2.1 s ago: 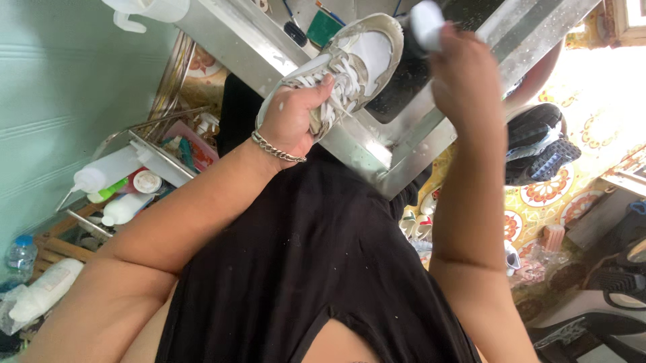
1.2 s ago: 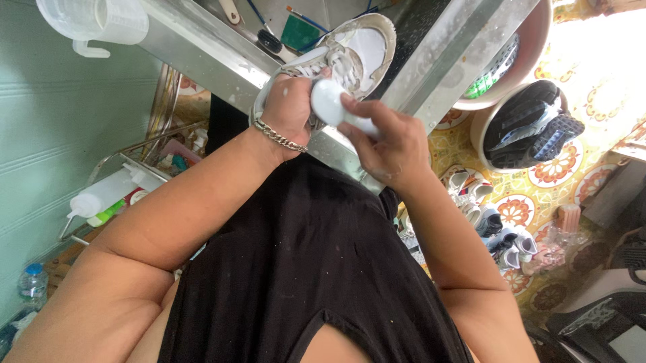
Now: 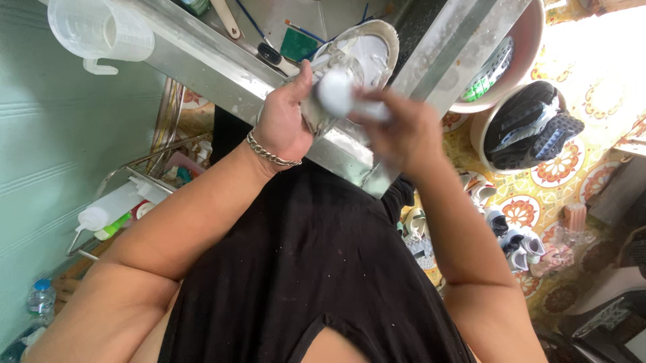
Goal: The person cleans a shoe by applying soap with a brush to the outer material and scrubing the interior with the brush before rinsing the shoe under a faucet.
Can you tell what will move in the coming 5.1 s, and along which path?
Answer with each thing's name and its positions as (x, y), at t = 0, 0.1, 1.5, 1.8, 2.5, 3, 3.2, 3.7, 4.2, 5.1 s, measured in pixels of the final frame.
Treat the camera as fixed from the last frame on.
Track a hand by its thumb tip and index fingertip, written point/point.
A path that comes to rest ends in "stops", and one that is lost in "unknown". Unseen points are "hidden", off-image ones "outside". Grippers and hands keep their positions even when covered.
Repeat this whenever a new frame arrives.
white and beige sneaker: (345, 73) (337, 79) (340, 82) (342, 78) (345, 74) (342, 83) (346, 76) (346, 71) (341, 77) (315, 63)
white scrub brush with dark bristles: (353, 101) (368, 86) (383, 76) (373, 83) (359, 93) (383, 83) (364, 103) (335, 115) (372, 93) (430, 39)
left hand: (301, 60)/(344, 62) (301, 61)/(343, 62) (292, 55)/(348, 61) (286, 54)/(349, 58) (280, 49)/(355, 55) (293, 60)/(345, 64) (283, 57)/(346, 59) (273, 50)/(345, 54) (273, 62)/(329, 72) (221, 50)/(308, 43)
right hand: (354, 112)/(362, 92) (354, 110)/(361, 91) (371, 93)/(382, 73) (364, 103)/(375, 83) (359, 115)/(364, 95) (366, 109)/(375, 92) (366, 113)/(371, 95) (348, 123)/(353, 106) (358, 116)/(365, 97) (406, 52)/(426, 33)

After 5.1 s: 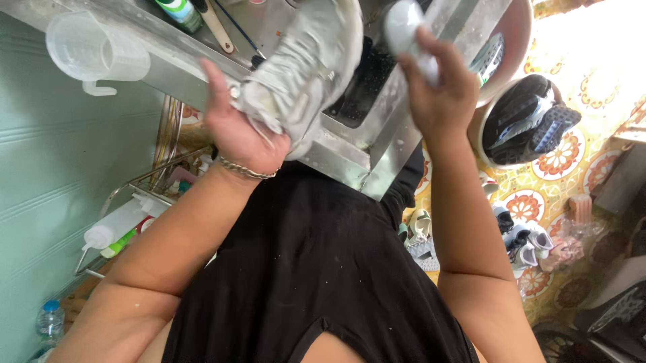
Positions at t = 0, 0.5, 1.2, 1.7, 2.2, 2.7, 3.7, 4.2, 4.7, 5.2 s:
white and beige sneaker: (301, 73) (257, 62) (324, 81) (346, 86) (345, 90) (346, 94) (358, 86) (358, 90) (351, 81) (348, 86)
white scrub brush with dark bristles: (412, 42) (386, 69) (355, 102) (358, 113) (341, 125) (383, 93) (358, 122) (350, 138) (365, 132) (389, 121)
left hand: (209, 66)/(293, 53) (264, 95)/(258, 66) (326, 135)/(320, 92) (345, 146)/(332, 100) (339, 142)/(339, 93) (342, 141)/(343, 88) (352, 146)/(345, 97) (361, 155)/(345, 117) (355, 154)/(352, 112) (353, 157)/(350, 119)
right hand: (390, 56)/(407, 36) (329, 79)/(330, 68) (361, 113)/(361, 92) (356, 126)/(364, 109) (355, 133)/(360, 115) (374, 106)/(387, 93) (362, 135)/(369, 120) (363, 145)/(369, 128) (374, 140)/(384, 123) (378, 138)/(388, 118)

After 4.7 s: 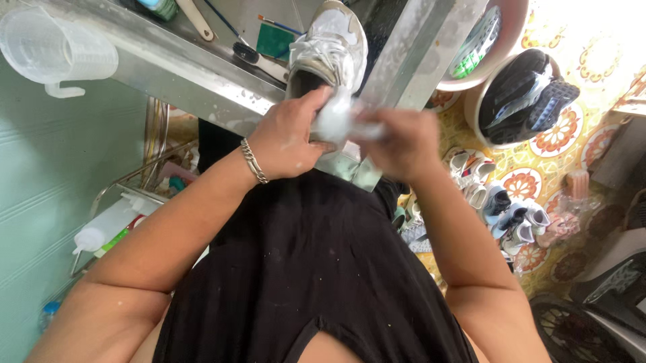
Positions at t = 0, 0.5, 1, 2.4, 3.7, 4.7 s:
white scrub brush with dark bristles: (348, 123) (372, 110) (376, 107) (377, 125) (383, 107) (356, 131)
left hand: (338, 146)/(333, 102) (337, 150)/(331, 110) (339, 152)/(333, 105) (345, 150)/(337, 88) stops
right hand: (358, 130)/(367, 112) (362, 128)/(370, 107) (363, 129)/(373, 107) (365, 140)/(377, 123) (371, 124)/(379, 107) (363, 143)/(368, 124)

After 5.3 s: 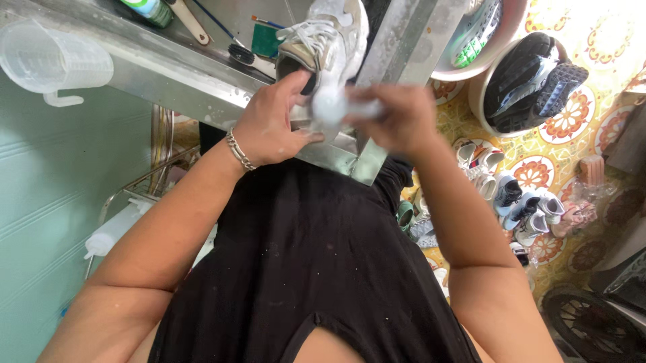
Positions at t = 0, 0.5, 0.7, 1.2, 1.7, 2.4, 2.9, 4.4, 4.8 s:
white and beige sneaker: (323, 56) (310, 42) (299, 29) (264, 59) (174, 29) outside (306, 14) (338, 19) (321, 7)
white scrub brush with dark bristles: (344, 107) (375, 69) (357, 64) (324, 37) (305, 46) (294, 43) (332, 65) (369, 57) (337, 63)
left hand: (325, 138)/(310, 88) (310, 141)/(310, 97) (298, 129)/(311, 101) (166, 106)/(179, 55) (123, 27)/(184, 6) (112, 8)/outside (296, 24)/(303, 7) outside/(334, 4) outside
right hand: (346, 117)/(353, 99) (363, 84)/(373, 61) (322, 108)/(323, 92) (289, 117)/(279, 59) (315, 68)/(310, 34) (306, 61)/(305, 51) (325, 72)/(331, 51) (353, 58)/(359, 41) (333, 63)/(338, 45)

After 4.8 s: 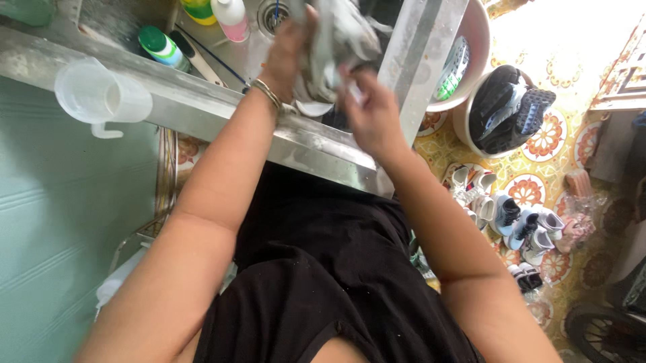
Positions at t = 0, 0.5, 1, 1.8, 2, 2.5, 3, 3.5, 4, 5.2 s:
white and beige sneaker: (328, 45) (321, 42) (307, 30) (322, 47) (321, 44) (327, 54) (351, 61) (362, 75) (362, 72) (368, 81)
white scrub brush with dark bristles: (348, 86) (347, 73) (328, 77) (357, 71) (343, 90) (362, 75) (360, 106) (402, 88) (377, 108) (372, 133)
left hand: (317, 26)/(329, 33) (303, 29)/(318, 34) (295, 20)/(312, 18) (309, 21)/(322, 21) (312, 25)/(316, 14) (314, 29)/(316, 25) (355, 52)/(355, 40) (366, 52)/(368, 54) (365, 57)/(368, 58) (361, 85)/(361, 54)
right hand: (345, 85)/(348, 72) (332, 71)/(334, 63) (326, 80)/(328, 64) (339, 70)/(340, 60) (335, 86)/(338, 72) (346, 72)/(347, 63) (371, 114)/(367, 96) (396, 94)/(398, 84) (371, 117)/(374, 101) (381, 137)/(379, 133)

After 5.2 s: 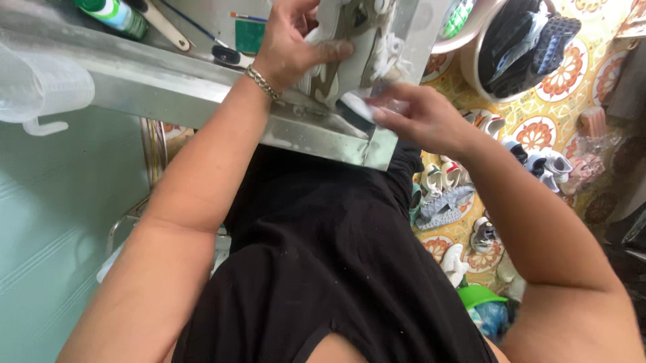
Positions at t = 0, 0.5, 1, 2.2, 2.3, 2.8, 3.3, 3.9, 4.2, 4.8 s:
white and beige sneaker: (355, 48) outside outside (311, 108) (313, 106) (309, 102) (313, 101) (307, 99) stops
white scrub brush with dark bristles: (365, 109) (310, 32) hidden (350, 103) (354, 105) (357, 126) (350, 94) (358, 121) (357, 124) (348, 134)
left hand: (346, 54)/(345, 12) outside outside (313, 135)/(325, 56) (327, 146)/(333, 37) (304, 129)/(337, 33) (308, 139)/(345, 42) (306, 139)/(345, 43) (312, 134)/(340, 40) (304, 143)/(344, 45)
right hand: (375, 114)/(374, 108) (323, 52)/(322, 31) (300, 56)/(304, 51) (354, 113)/(349, 89) (355, 118)/(350, 93) (349, 131)/(346, 107) (347, 108)/(349, 83) (351, 131)/(350, 106) (351, 130)/(352, 106) (346, 140)/(341, 115)

